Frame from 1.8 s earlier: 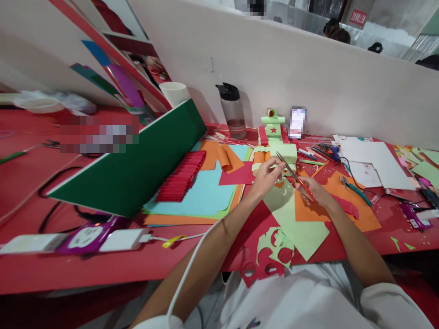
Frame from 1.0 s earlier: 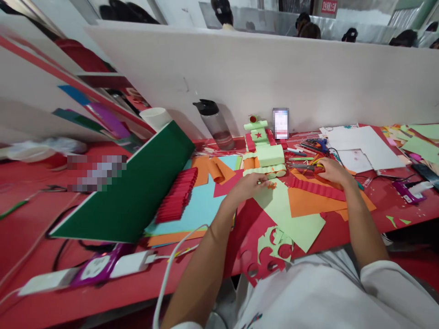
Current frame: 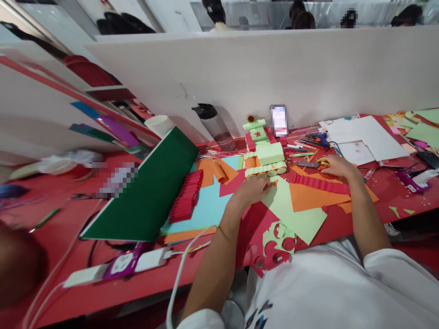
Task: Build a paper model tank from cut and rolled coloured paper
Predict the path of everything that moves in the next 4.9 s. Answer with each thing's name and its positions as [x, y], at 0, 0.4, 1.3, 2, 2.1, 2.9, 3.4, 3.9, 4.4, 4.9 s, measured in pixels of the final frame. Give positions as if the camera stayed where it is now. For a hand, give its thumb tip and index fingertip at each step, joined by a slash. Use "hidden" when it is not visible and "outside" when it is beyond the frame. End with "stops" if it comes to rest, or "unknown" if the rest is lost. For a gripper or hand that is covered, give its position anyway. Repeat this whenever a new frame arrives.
yellow-handled scissors: [316, 164] [318, 164] [328, 173] stops
left hand: [267, 188]/[267, 190] [275, 179]/[274, 179] [275, 179]/[276, 180] [285, 174]/[280, 176] [286, 176]/[282, 178] [287, 180]/[289, 178] [283, 176]/[284, 177] [285, 179]/[286, 180] [285, 182]/[285, 180] [265, 169]/[267, 169]
right hand: [323, 170]/[322, 168] [323, 171]/[323, 170] [318, 155]/[318, 156] [286, 177]/[282, 170] [285, 178]/[282, 173] [287, 179]/[289, 173] [285, 179]/[286, 174] [286, 181]/[288, 176] [286, 185]/[288, 177] [313, 154]/[309, 155]

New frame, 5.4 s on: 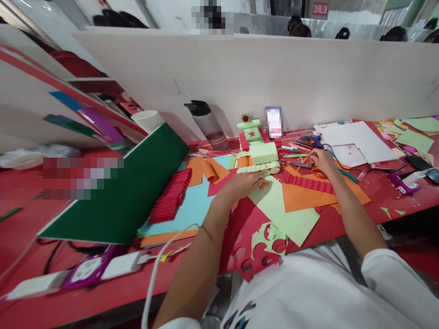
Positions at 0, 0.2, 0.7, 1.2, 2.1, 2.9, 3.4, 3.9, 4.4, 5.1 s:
red pleated paper strip: [309, 184] [309, 184] [309, 184] [309, 184] [309, 184] [295, 190] [298, 186] [308, 174] [320, 152] [313, 154]
orange paper strip: [292, 171] [292, 171] [291, 170] [290, 169] [285, 177] [273, 163] [279, 169] [281, 169] [290, 182] [299, 197]
left hand: [261, 180]/[263, 182] [261, 180]/[264, 182] [260, 176]/[262, 179] [264, 180]/[268, 180] [279, 176]/[281, 175] [261, 161]/[257, 166] [266, 164]/[264, 166] [268, 166]/[264, 167] [271, 177]/[268, 177] [284, 191]/[276, 193]
right hand: [311, 157]/[308, 156] [305, 159]/[302, 158] [292, 173]/[291, 168] [295, 171]/[289, 166] [291, 179]/[291, 180] [296, 189]/[293, 181] [301, 193]/[297, 183] [301, 180]/[296, 170] [317, 155]/[314, 144] [314, 158]/[310, 151]

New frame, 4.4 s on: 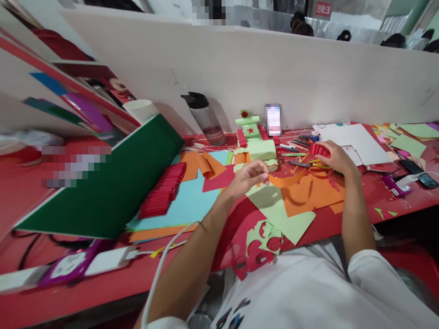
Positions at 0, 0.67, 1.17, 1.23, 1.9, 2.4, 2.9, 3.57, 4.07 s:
red pleated paper strip: [320, 152] [312, 154] [306, 160] [306, 160] [308, 157] [279, 150] [268, 140] [150, 204] [169, 203]
orange paper strip: [288, 180] [296, 196] [296, 196] [295, 196] [293, 191] [278, 192] stops
left hand: [269, 175]/[266, 174] [281, 189]/[273, 192] [279, 189]/[273, 190] [279, 189]/[273, 190] [281, 187]/[276, 189] [276, 174]/[270, 149] [273, 150]/[265, 140] [192, 158]/[183, 164] [244, 171]/[242, 172]
right hand: [315, 155]/[313, 144] [312, 157]/[309, 151] [300, 159]/[297, 151] [304, 160]/[302, 150] [318, 156]/[312, 153] [273, 130]/[280, 131] [263, 129]/[273, 134] [282, 140]/[282, 141] [297, 160]/[297, 159]

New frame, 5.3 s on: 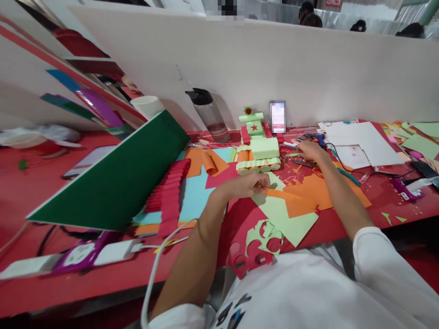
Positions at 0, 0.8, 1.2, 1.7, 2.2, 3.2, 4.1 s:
orange paper strip: [288, 197] [296, 183] [290, 185] [290, 185] [290, 185] [284, 188] [283, 190]
light green pen: [295, 155] [299, 135] [272, 153] [270, 151] [280, 145] [288, 177] [289, 186]
left hand: [266, 192]/[266, 189] [280, 182]/[279, 180] [271, 164]/[270, 165] [268, 161]/[264, 170] [271, 173]/[270, 171] [271, 204]/[273, 197] [270, 204]/[272, 197]
right hand: [300, 155]/[299, 154] [300, 136]/[299, 137] [267, 159]/[268, 159] [258, 159]/[268, 156] [268, 148]/[277, 146] [277, 178]/[274, 177] [280, 192]/[278, 189]

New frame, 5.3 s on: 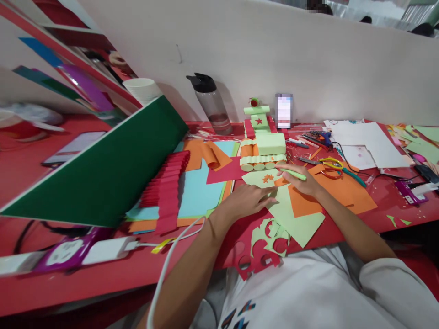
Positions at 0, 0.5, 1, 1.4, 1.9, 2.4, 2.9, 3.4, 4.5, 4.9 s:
right hand: [282, 174]/[273, 171] [279, 179]/[283, 179] [281, 179]/[284, 180] [281, 182]/[283, 183] [284, 179]/[287, 179] [282, 178]/[284, 179] [282, 177]/[284, 178] [281, 179]/[283, 181] [283, 179]/[284, 180] [283, 177]/[286, 178]

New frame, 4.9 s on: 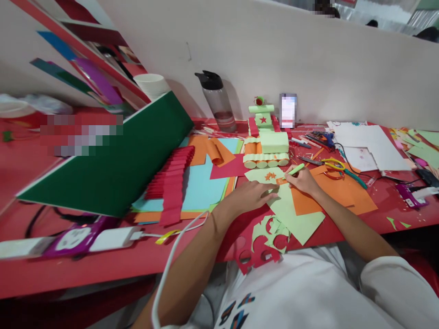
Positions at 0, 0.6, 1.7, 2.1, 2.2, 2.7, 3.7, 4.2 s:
orange paper strip: [283, 182] [283, 182] [283, 182] [283, 182] [283, 182] [283, 182] [303, 177] [304, 176]
light green pen: [295, 170] [296, 170] [302, 163] [295, 170] [293, 172] [287, 176] [310, 155] [312, 159]
left hand: [277, 193]/[277, 188] [277, 194]/[276, 189] [261, 175]/[270, 169] [272, 180]/[277, 162] [273, 182]/[278, 162] [276, 184]/[282, 168] [277, 174]/[278, 171] [281, 181]/[284, 175]
right hand: [285, 176]/[287, 177] [286, 176]/[288, 177] [297, 161]/[296, 164] [289, 171]/[289, 171] [288, 172]/[286, 173] [282, 179]/[282, 178] [313, 156]/[309, 153] [327, 169]/[322, 163]

